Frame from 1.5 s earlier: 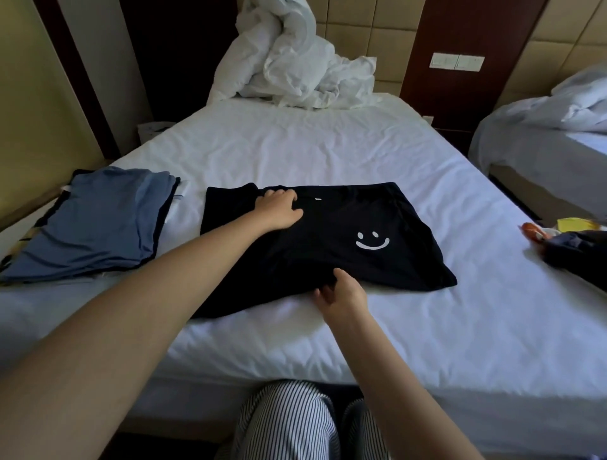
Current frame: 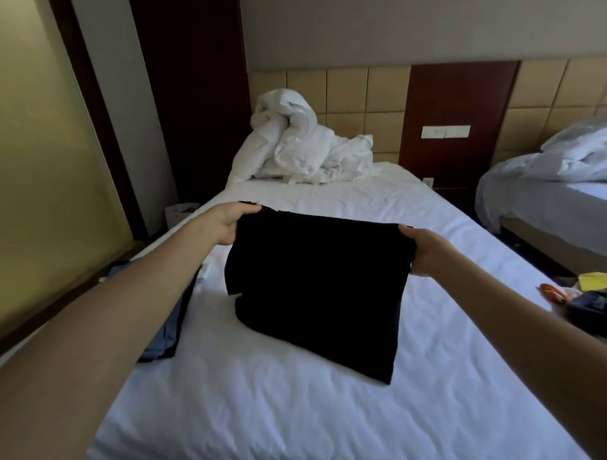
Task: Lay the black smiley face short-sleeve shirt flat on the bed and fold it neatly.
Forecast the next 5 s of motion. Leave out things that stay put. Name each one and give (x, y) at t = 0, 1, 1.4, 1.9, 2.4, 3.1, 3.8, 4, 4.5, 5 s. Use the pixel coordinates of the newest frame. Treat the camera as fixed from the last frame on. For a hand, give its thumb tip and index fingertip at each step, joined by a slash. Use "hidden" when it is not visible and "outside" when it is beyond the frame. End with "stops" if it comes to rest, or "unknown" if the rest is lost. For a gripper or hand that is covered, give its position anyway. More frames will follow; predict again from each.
black smiley face shirt: (321, 280) (330, 336) (327, 335) (327, 335) (327, 335) (327, 335) (327, 335) (323, 333) (333, 336) (336, 367)
left hand: (260, 210)/(263, 215) (251, 355)/(235, 374) (283, 329)/(276, 313) (286, 301)/(280, 287) (341, 304)/(339, 288) (330, 383)/(329, 347) (342, 357)/(295, 345) (356, 364)/(339, 363) (324, 355)/(308, 324) (292, 335)/(266, 297)
right hand: (395, 227)/(388, 235) (439, 367)/(441, 391) (387, 322)/(388, 305) (364, 309)/(361, 291) (349, 313)/(346, 294) (402, 389)/(376, 353) (323, 301)/(321, 272) (314, 312)/(319, 283) (327, 308)/(347, 309) (341, 302)/(334, 307)

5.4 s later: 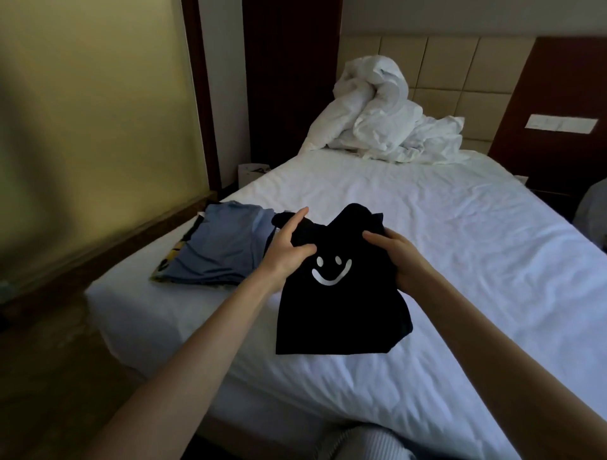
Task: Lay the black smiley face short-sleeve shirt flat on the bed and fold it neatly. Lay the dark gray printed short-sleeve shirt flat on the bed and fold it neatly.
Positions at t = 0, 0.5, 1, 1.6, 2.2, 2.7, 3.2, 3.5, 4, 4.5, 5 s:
black smiley face shirt: (340, 283) (229, 225) (224, 230) (274, 251) stops
left hand: (313, 245)/(310, 209) (215, 211)/(190, 183) (195, 238)/(194, 241) (236, 208)/(230, 191) (244, 225)/(241, 215) (252, 259)/(251, 244) (437, 277)/(436, 266) outside outside outside (558, 306)/(553, 291)
right hand: (362, 233)/(356, 230) (258, 215)/(261, 214) (250, 243)/(262, 237) (218, 232)/(245, 216) (222, 260)/(244, 239) (274, 259)/(276, 247) (478, 284)/(472, 271) outside outside outside (604, 359)/outside

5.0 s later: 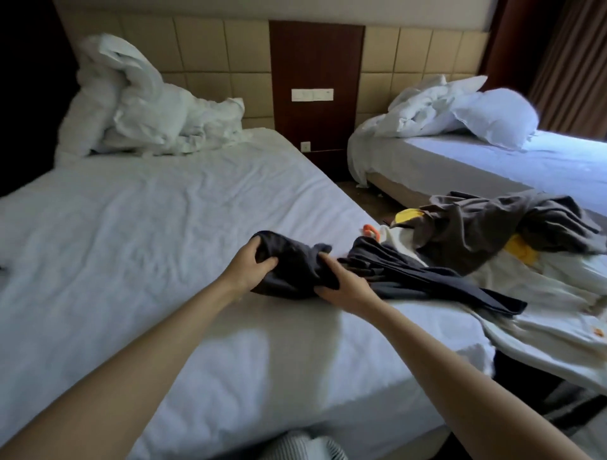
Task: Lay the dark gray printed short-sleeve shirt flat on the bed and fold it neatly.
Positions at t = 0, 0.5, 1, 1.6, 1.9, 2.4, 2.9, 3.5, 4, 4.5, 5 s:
dark gray printed shirt: (351, 270) (285, 306) (296, 290) (222, 348) (247, 354) (235, 341) (210, 290) (208, 414) (183, 421) (175, 392) (174, 408)
left hand: (275, 257)/(273, 244) (262, 278)/(273, 271) (292, 262)/(296, 255) (270, 260)/(268, 260) (260, 285)/(280, 280) (232, 226)/(217, 202) (207, 213)/(220, 220) (224, 320)/(215, 296) (204, 300)/(195, 278) (94, 305)/(115, 289) (143, 309)/(147, 299)
right hand: (314, 285)/(319, 253) (314, 287)/(307, 269) (341, 224)/(342, 235) (251, 377)/(252, 378) (286, 317)/(283, 330) (243, 226)/(241, 226) (292, 125)/(284, 123) (224, 307)/(238, 297) (221, 283)/(215, 285) (239, 253)/(227, 243) (224, 305)/(221, 280)

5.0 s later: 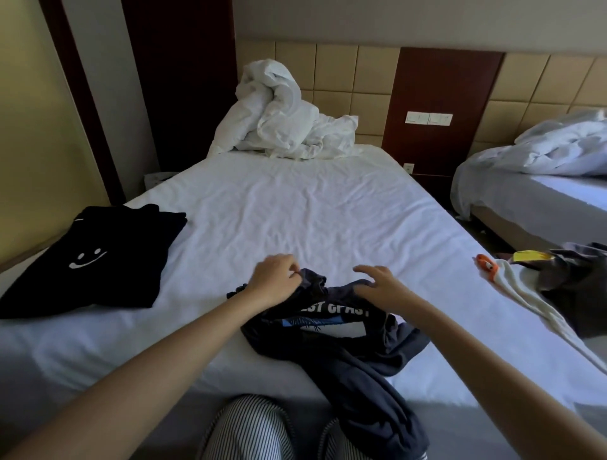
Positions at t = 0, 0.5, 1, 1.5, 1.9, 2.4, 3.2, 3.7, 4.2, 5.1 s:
dark gray printed shirt: (334, 341) (332, 331) (310, 306) (310, 278) (320, 290) (330, 324) (339, 335) (330, 241) (305, 138) (304, 236)
left hand: (294, 272)/(296, 265) (299, 260)/(295, 261) (292, 210)/(308, 208) (255, 176)/(245, 173) (255, 204)/(256, 201) (262, 268)/(268, 269) (266, 318)/(269, 314) (263, 180)/(261, 175) (254, 139)/(253, 133) (262, 266)/(257, 272)
right hand: (353, 286)/(350, 267) (352, 283)/(370, 293) (309, 251)/(302, 244) (371, 189)/(390, 183) (391, 207)/(381, 208) (388, 300)/(390, 293) (385, 292)/(383, 292) (369, 170)/(360, 154) (378, 148)/(363, 135) (370, 280)/(367, 285)

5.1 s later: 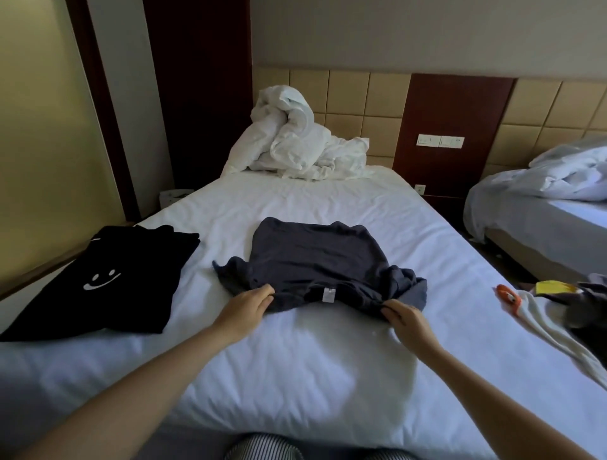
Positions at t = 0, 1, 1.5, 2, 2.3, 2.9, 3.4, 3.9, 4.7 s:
dark gray printed shirt: (318, 264) (317, 329) (312, 324) (316, 321) (318, 310) (318, 311) (318, 311) (316, 312) (328, 312)
left hand: (274, 294)/(269, 299) (212, 352)/(206, 344) (195, 314)/(200, 311) (276, 351)/(268, 354) (265, 301)/(270, 304) (277, 299)/(275, 284) (369, 313)/(367, 297) (416, 319)/(412, 293) (387, 287)/(398, 289)
right hand: (385, 311)/(382, 316) (378, 430)/(378, 372) (235, 395)/(233, 359) (316, 361)/(313, 365) (293, 331)/(289, 315) (283, 341)/(282, 313) (417, 315)/(412, 303) (439, 305)/(440, 313) (405, 308)/(396, 287)

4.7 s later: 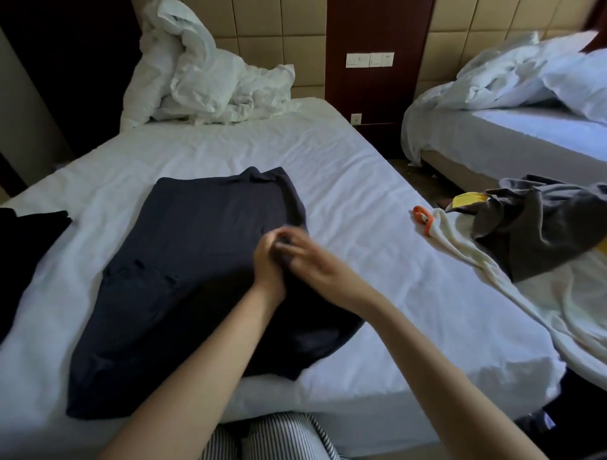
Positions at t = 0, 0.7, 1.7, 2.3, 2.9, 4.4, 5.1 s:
dark gray printed shirt: (209, 280) (216, 283) (207, 281) (207, 281) (207, 281) (222, 256) (243, 258)
left hand: (286, 234)/(297, 235) (275, 240)/(272, 242) (264, 257)/(255, 231) (167, 382)/(177, 339) (128, 408)/(137, 351) (132, 200)/(110, 213) (170, 197)/(160, 200)
right hand: (294, 257)/(283, 235) (334, 327)/(311, 290) (316, 341)/(301, 306) (298, 376)/(291, 324) (302, 347)/(289, 328) (267, 176)/(274, 184) (268, 184)/(275, 188)

